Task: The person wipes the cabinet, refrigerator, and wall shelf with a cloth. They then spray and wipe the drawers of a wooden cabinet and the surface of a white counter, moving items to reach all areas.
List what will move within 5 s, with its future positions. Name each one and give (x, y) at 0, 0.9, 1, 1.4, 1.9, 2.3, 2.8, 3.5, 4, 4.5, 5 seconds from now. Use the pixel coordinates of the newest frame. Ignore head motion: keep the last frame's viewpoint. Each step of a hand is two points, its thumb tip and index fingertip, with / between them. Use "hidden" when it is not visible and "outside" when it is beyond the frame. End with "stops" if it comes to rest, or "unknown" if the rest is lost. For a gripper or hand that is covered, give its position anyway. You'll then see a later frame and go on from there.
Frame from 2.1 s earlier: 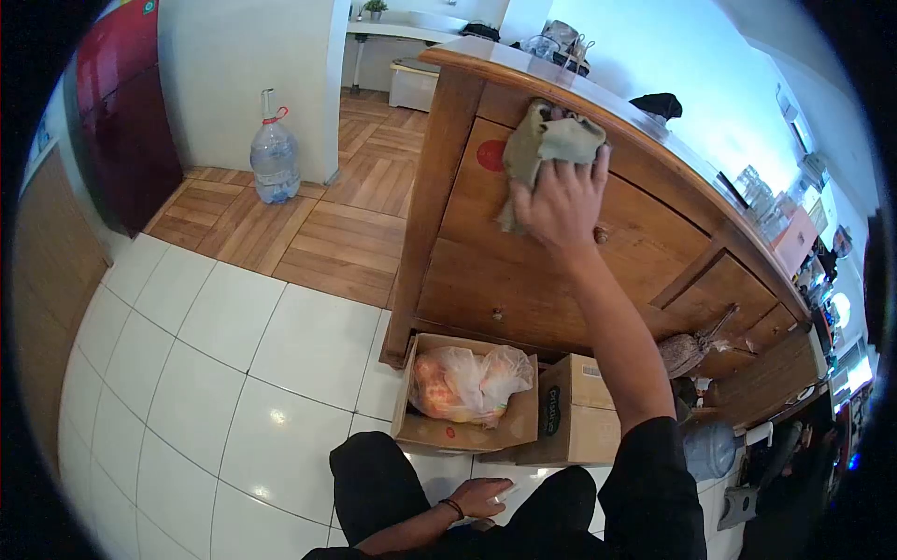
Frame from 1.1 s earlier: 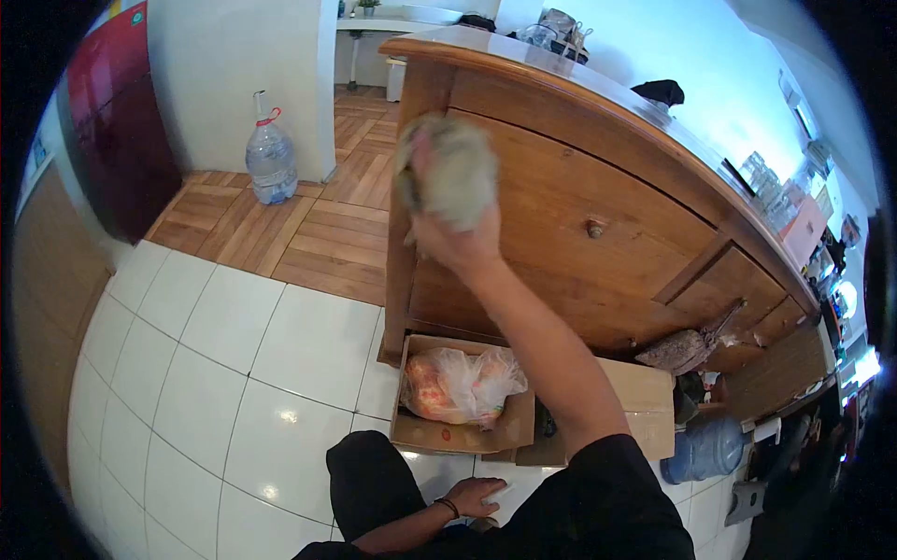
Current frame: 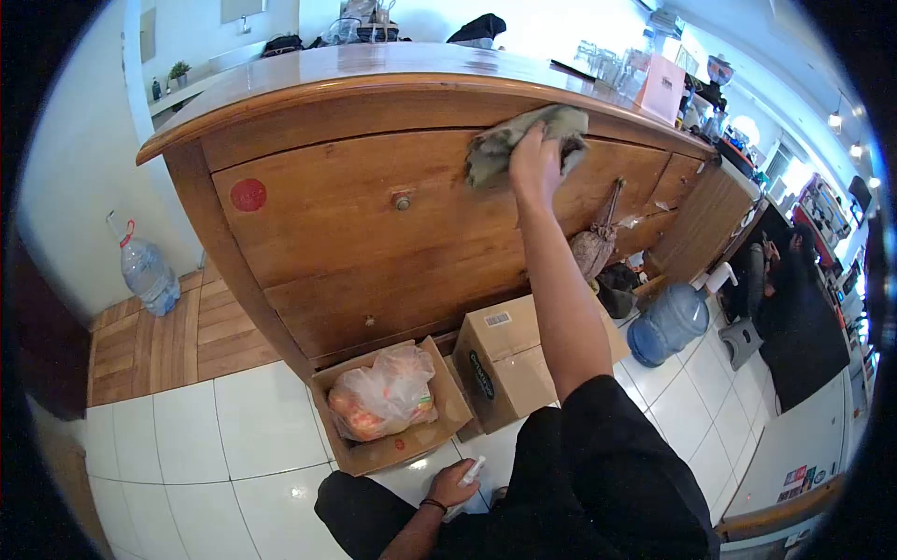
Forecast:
olive green cloth: (521, 143) (554, 151) (538, 187) (555, 166) (557, 178) (530, 240) (541, 254) (579, 229) (568, 147) (627, 143) (647, 151)
left hand: (478, 484)/(476, 467) (478, 484)/(473, 468) (480, 484)/(475, 466) (478, 486)/(472, 468) (478, 482)/(476, 466) (479, 474)/(463, 459) (484, 478)/(463, 460) (478, 489)/(462, 462) (480, 469)/(463, 462) (473, 303)/(442, 249) (497, 107)/(466, 60)
right hand: (516, 127)/(528, 131) (520, 171)/(528, 151) (507, 205)/(517, 185) (522, 176)/(548, 136) (525, 187)/(557, 144) (504, 254)/(521, 213) (521, 278)/(531, 232) (560, 238)/(558, 224) (550, 155)/(568, 112) (608, 142)/(630, 129) (648, 144)/(661, 143)

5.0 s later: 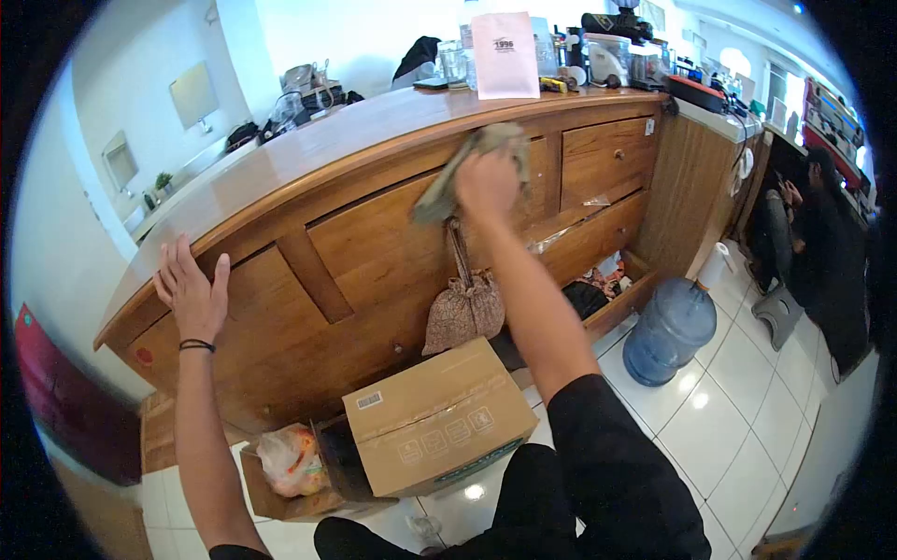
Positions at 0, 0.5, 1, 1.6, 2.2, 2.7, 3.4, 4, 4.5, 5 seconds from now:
olive green cloth: (479, 161) (462, 157) (523, 144) (539, 143) (510, 174) (387, 212) (510, 223) (517, 250) (484, 338) (463, 339)
left hand: (218, 254)/(182, 235) (223, 258)/(184, 232) (229, 255)/(186, 232) (227, 254)/(185, 234) (236, 255)/(186, 235) (233, 260)/(185, 236) (234, 261)/(186, 236) (235, 264)/(187, 236) stops
right hand: (472, 152)/(504, 136) (433, 155)/(453, 161) (489, 135)/(503, 144) (522, 128)/(523, 140) (473, 165)/(481, 173) (344, 240)/(378, 222) (489, 227)/(508, 205) (523, 238)/(529, 251) (470, 323)/(500, 311) (445, 322)/(474, 314)

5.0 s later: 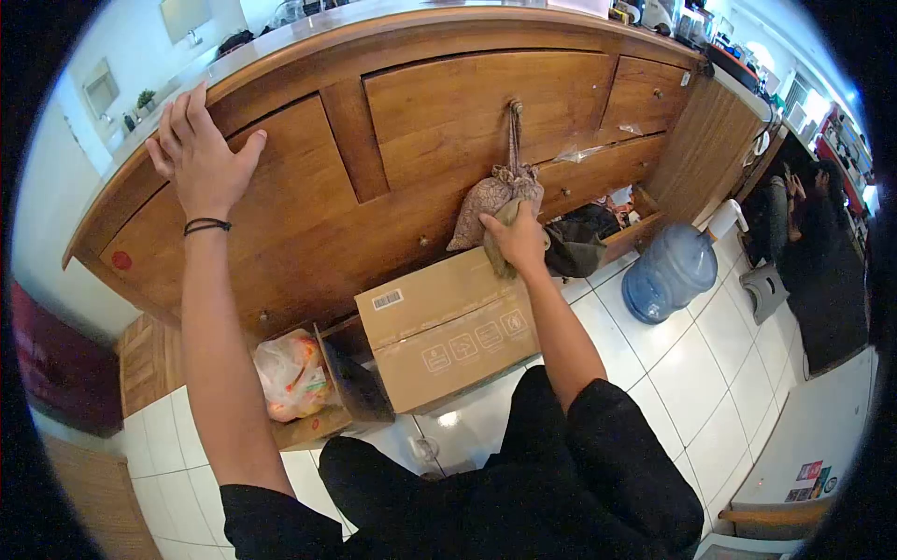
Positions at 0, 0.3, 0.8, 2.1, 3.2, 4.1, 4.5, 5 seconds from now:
olive green cloth: (505, 234) (478, 126) (473, 137) (388, 137) (233, 261) (206, 313) (145, 299) (106, 278)
left hand: (252, 128)/(205, 78) (253, 127)/(205, 78) (253, 126)/(207, 79) (230, 167)/(180, 95) (345, 470)/(359, 490) (344, 469)/(351, 512) (356, 468)/(359, 502) (348, 464)/(349, 501)
right hand: (488, 213)/(517, 208) (467, 115)/(486, 80) (433, 133)/(489, 118) (352, 177)/(339, 146) (252, 286)/(228, 278) (225, 322)/(217, 321) (164, 315)/(157, 304) (121, 298)/(107, 289)

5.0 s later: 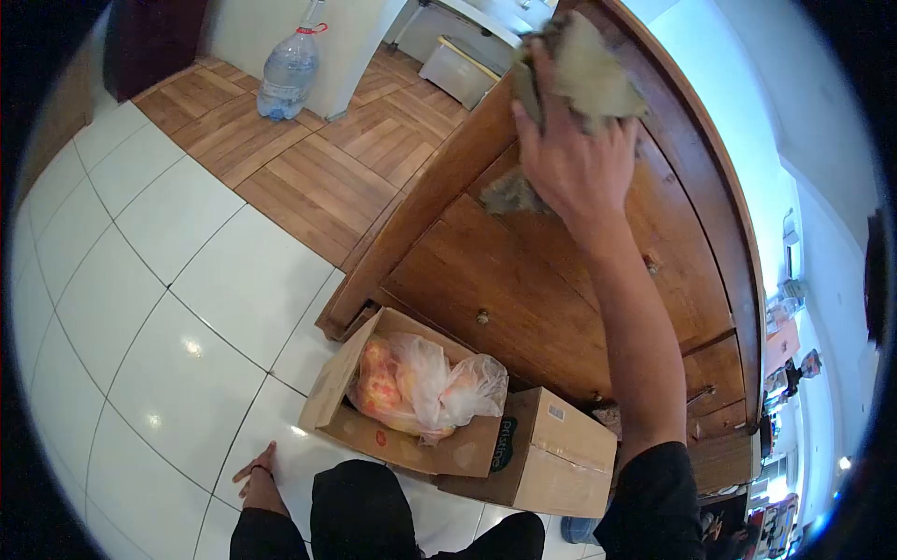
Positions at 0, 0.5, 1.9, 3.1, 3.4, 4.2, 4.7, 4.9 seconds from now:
olive green cloth: (577, 87) (517, 239) (547, 240) (608, 384) (617, 397) (676, 429) (634, 446) (647, 445)
left hand: (280, 443)/(236, 465) (270, 444)/(235, 483) (271, 444)/(244, 470) (273, 463)/(246, 468) (281, 461)/(252, 463) (359, 525)/(331, 496) (408, 545)/(378, 514) outside/(415, 539)
right hand: (526, 111)/(535, 74) (502, 259)/(494, 235) (536, 278)/(517, 243) (594, 393)/(600, 374) (605, 415)/(611, 396) (660, 425)/(680, 421) (632, 433)/(641, 439) (657, 434)/(660, 437)

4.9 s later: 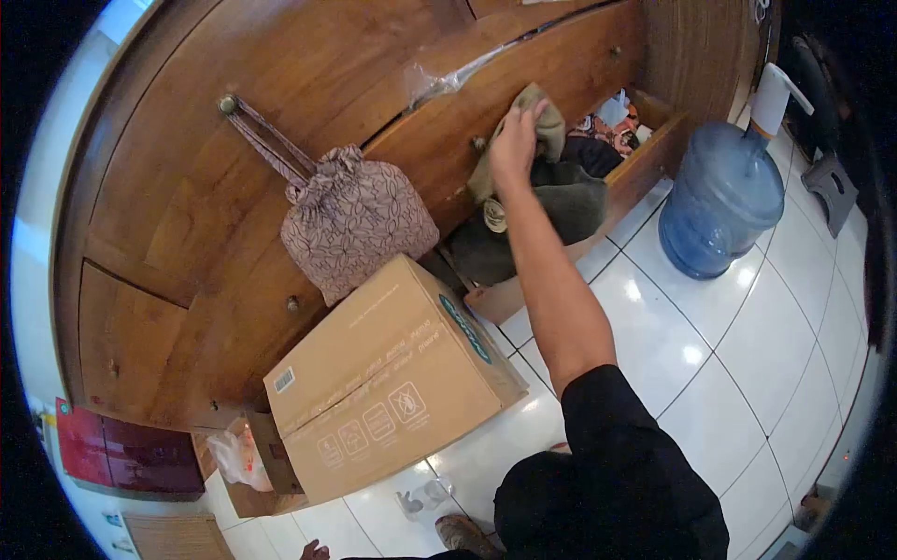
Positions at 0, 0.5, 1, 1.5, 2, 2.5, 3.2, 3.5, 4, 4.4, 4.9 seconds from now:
olive green cloth: (533, 129) (521, 99) (512, 37) outside outside outside outside outside (621, 8) outside outside
left hand: outside/(320, 548) (328, 529)/(321, 520) (379, 550)/(383, 544) (416, 467)/(380, 420) (424, 437)/(359, 378) (421, 431)/(355, 372) (433, 430)/(376, 375) (432, 436)/(379, 381) (414, 451)/(353, 397) (401, 430)/(345, 389) (367, 403)/(310, 380)
right hand: (505, 108)/(532, 92) (492, 91)/(517, 70) (467, 46)/(484, 17) outside outside outside outside outside outside outside unknown

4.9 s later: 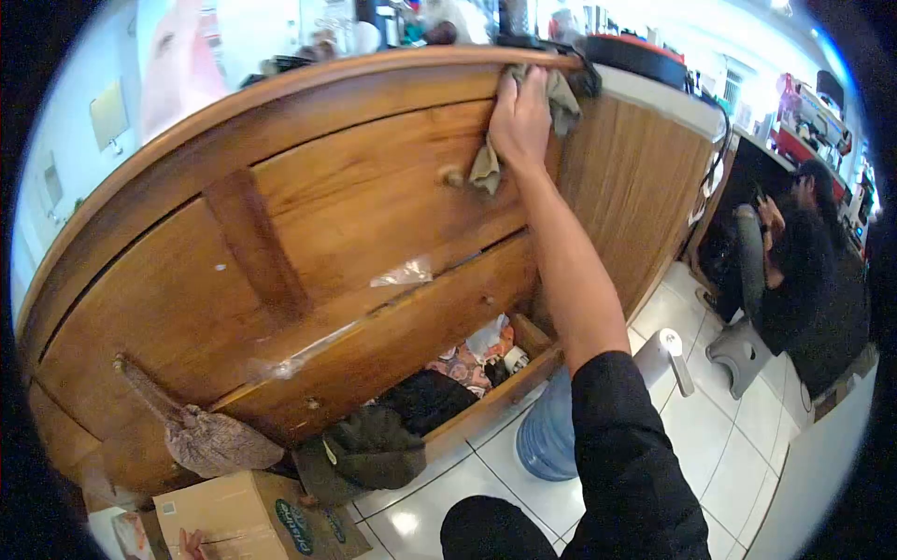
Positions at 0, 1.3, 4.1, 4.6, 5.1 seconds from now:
olive green cloth: (544, 106) (438, 342) hidden hidden (568, 203)
right hand: (503, 85)/(529, 67) (413, 348)/(425, 329) unknown

